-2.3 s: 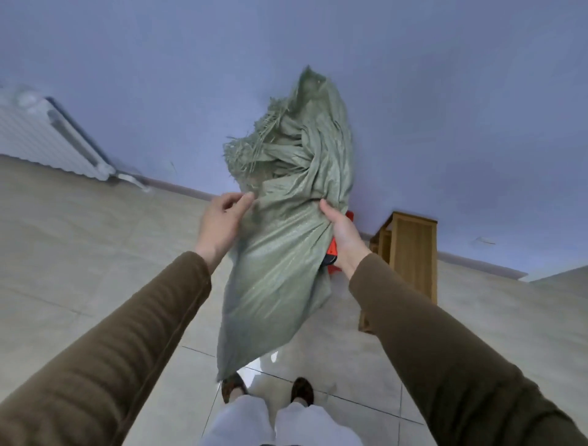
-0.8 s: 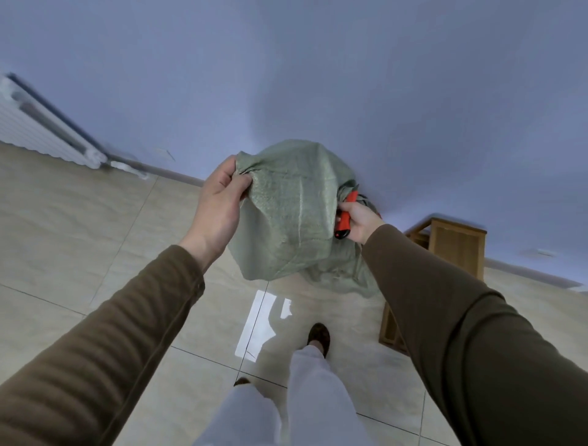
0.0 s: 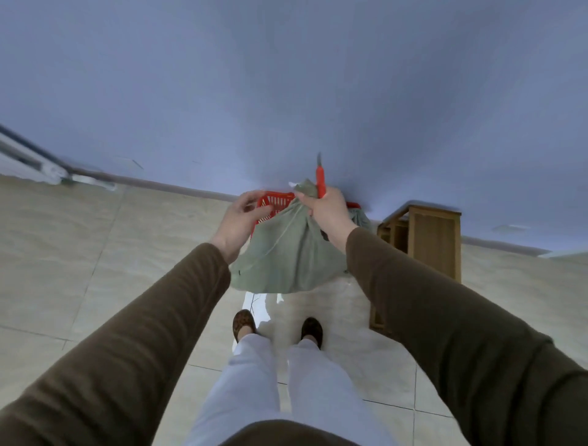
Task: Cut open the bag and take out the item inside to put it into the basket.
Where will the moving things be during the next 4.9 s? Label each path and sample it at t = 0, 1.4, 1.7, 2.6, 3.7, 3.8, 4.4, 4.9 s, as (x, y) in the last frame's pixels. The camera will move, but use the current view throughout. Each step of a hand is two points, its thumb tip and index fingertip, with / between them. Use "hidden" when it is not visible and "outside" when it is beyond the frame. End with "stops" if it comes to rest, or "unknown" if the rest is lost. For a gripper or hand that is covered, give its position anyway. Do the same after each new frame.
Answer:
green woven bag: (292, 248) (322, 228) (333, 217) (346, 214) (367, 180) (381, 134) (366, 143) (364, 158)
red utility knife: (321, 187) (354, 206) (360, 182) (383, 133) (461, 7) outside outside outside
left hand: (268, 213)/(267, 199) (291, 221)/(291, 199) (337, 236)/(312, 188) (370, 209)/(346, 156) (390, 95)/(355, 21) (399, 68)/outside (383, 8)/outside outside
right hand: (298, 196)/(299, 191) (333, 206)/(334, 205) (335, 185)/(333, 179) (351, 127)/(357, 133) outside outside outside (373, 40)/outside

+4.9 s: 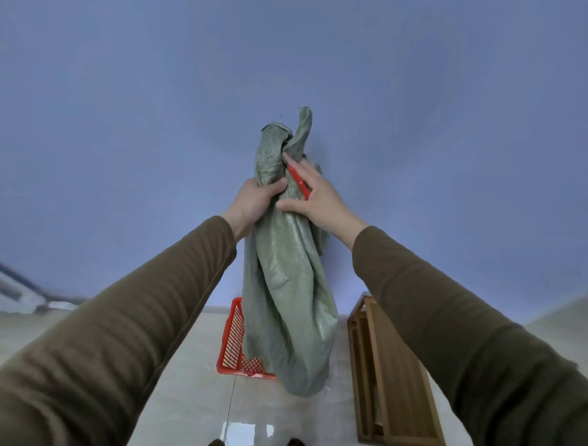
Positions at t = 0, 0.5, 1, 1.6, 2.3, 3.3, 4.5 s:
green woven bag: (287, 262) (287, 281) (293, 282) (295, 292) (295, 267) (293, 268) (282, 297)
red utility knife: (300, 182) (314, 197) (313, 222) (321, 231) (327, 189) (329, 212) (325, 246)
left hand: (287, 181)/(290, 184) (304, 229)/(288, 178) (292, 199)/(267, 180) (293, 245)/(284, 228) (308, 217)/(281, 163) (305, 243)/(277, 188) (291, 233)/(269, 214)
right hand: (277, 206)/(283, 158) (286, 194)/(294, 199) (284, 235)/(291, 198) (292, 219)/(290, 222) (299, 187)/(297, 190) (299, 209)/(292, 219) (291, 223)/(306, 213)

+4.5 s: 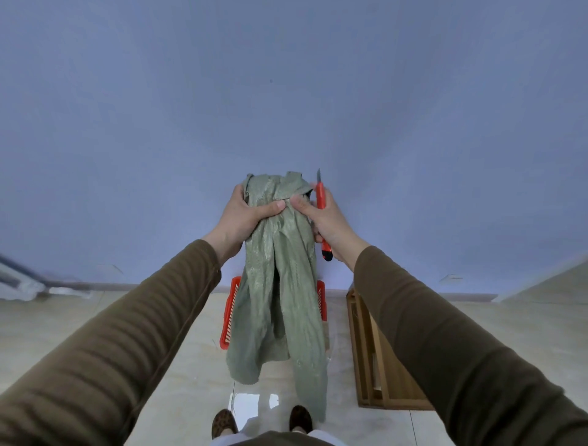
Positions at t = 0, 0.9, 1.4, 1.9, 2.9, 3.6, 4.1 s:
green woven bag: (279, 271) (278, 279) (283, 273) (285, 264) (284, 253) (291, 247) (287, 237)
red utility knife: (322, 218) (326, 228) (332, 229) (318, 225) (321, 230) (328, 256) (327, 270)
left hand: (286, 206)/(263, 188) (297, 218)/(277, 199) (308, 217)/(288, 195) (293, 214)/(274, 195) (293, 206)/(267, 194) (299, 234)/(267, 196) (295, 207)/(272, 206)
right hand: (286, 195)/(301, 185) (289, 202)/(300, 196) (298, 211)/(309, 200) (284, 225)/(312, 188) (285, 215)/(303, 204) (292, 211)/(307, 211) (291, 228)/(307, 208)

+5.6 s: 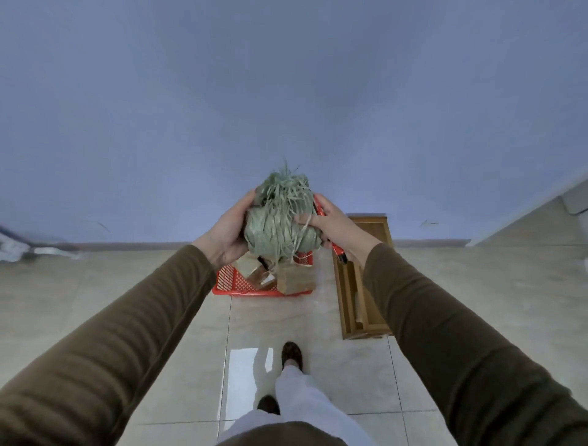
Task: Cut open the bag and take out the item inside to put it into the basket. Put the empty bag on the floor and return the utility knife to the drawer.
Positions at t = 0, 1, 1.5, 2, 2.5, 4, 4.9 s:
green woven bag: (282, 221) (448, 272) (471, 247) (485, 242) (447, 252) (420, 254) (420, 252)
red utility knife: (329, 230) (500, 289) (514, 258) (522, 249) (473, 259) (440, 257) (468, 254)
left hand: (261, 189)/(285, 201) (459, 277)/(438, 259) (483, 247)/(459, 236) (500, 241)/(476, 232) (452, 254)/(441, 245) (416, 257)/(408, 256) (438, 256)/(430, 255)
right hand: (296, 216)/(302, 197) (476, 270)/(470, 254) (489, 241)/(487, 233) (502, 241)/(496, 232) (459, 253)/(455, 244) (436, 255)/(436, 253) (465, 248)/(462, 248)

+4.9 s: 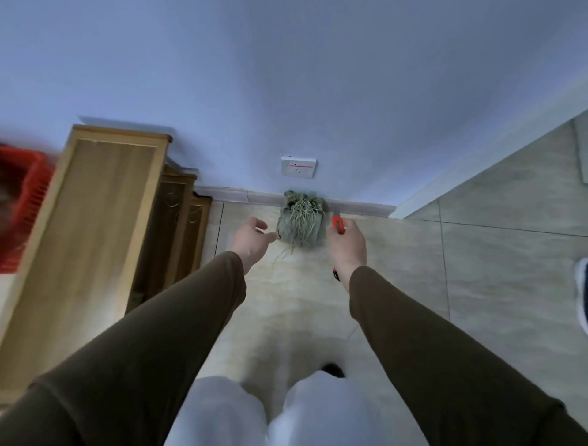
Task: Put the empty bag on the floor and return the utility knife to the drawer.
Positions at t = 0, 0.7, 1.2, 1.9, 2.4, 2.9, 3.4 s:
red utility knife: (338, 237) (205, 259) outside outside outside outside (22, 332)
left hand: (275, 234)/(266, 229) (97, 263)/(109, 260) outside outside outside outside outside
right hand: (333, 224)/(332, 223) (199, 218)/(182, 235) outside outside outside outside (73, 333)/(83, 325)

